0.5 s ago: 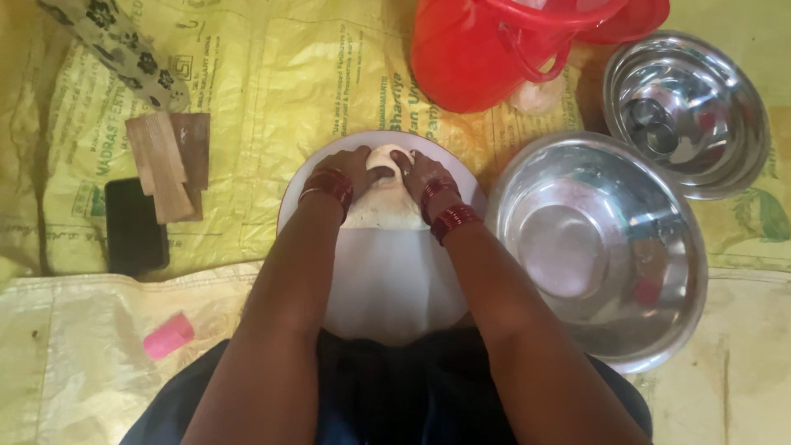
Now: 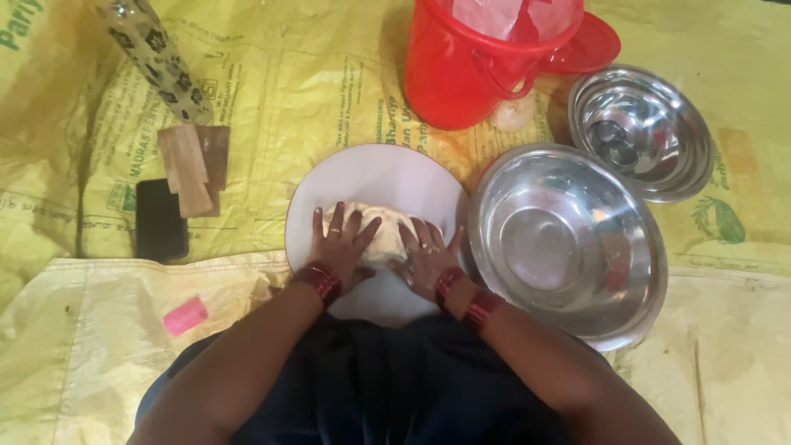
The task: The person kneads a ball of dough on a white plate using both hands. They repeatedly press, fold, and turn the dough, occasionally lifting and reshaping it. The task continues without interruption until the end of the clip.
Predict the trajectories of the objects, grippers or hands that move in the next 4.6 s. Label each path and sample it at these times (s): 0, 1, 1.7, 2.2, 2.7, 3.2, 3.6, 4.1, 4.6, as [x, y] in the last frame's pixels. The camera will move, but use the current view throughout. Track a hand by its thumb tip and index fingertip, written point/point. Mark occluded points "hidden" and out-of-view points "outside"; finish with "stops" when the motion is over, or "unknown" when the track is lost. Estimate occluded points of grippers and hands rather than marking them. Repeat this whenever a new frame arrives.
pale dough ball: [377, 231] [373, 267] [386, 188] [385, 210] [381, 240] [380, 205] [382, 206] [378, 231] [379, 240]
left hand: [376, 276]/[376, 217] [360, 288]/[378, 235] [363, 242]/[380, 188] [361, 208]/[350, 184] [369, 293]/[392, 222] [372, 214]/[378, 178] [375, 205]/[371, 183] [364, 258]/[371, 209] [375, 285]/[371, 221]
right hand: [392, 264]/[403, 224] [384, 300]/[387, 239] [409, 248]/[406, 192] [409, 169]/[409, 167] [384, 283]/[387, 232] [387, 191]/[392, 175] [388, 184]/[394, 173] [386, 248]/[387, 212] [386, 279]/[387, 224]

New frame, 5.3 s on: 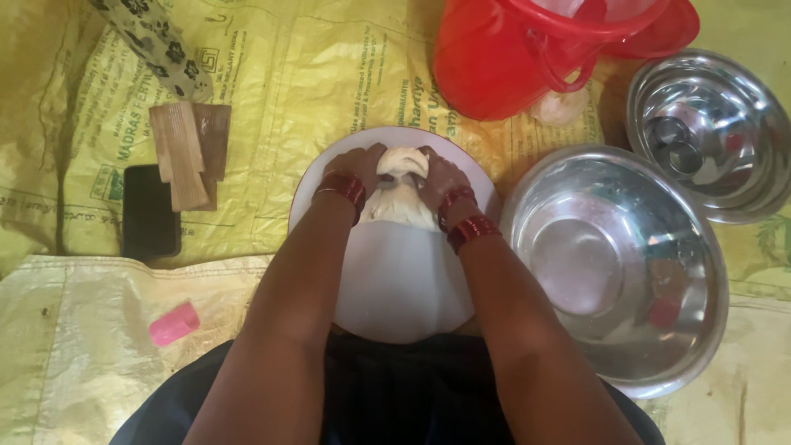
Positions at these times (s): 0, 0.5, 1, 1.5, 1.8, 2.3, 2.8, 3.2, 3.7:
pale dough ball: [400, 187] [392, 208] [387, 249] [389, 255] [395, 264] [395, 269] [390, 234] [392, 211] [387, 231]
left hand: [385, 175]/[380, 156] [375, 214]/[375, 179] [366, 296]/[376, 231] [369, 277]/[368, 251] [356, 217]/[339, 208] [385, 326]/[382, 227] [383, 257]/[374, 207] [386, 202]/[369, 184] [371, 234]/[359, 206]
right hand: [414, 177]/[418, 155] [406, 208]/[410, 179] [419, 299]/[402, 241] [418, 301]/[397, 256] [452, 228]/[450, 212] [392, 320]/[410, 234] [401, 247]/[410, 208] [407, 192]/[416, 181] [405, 238]/[414, 209]

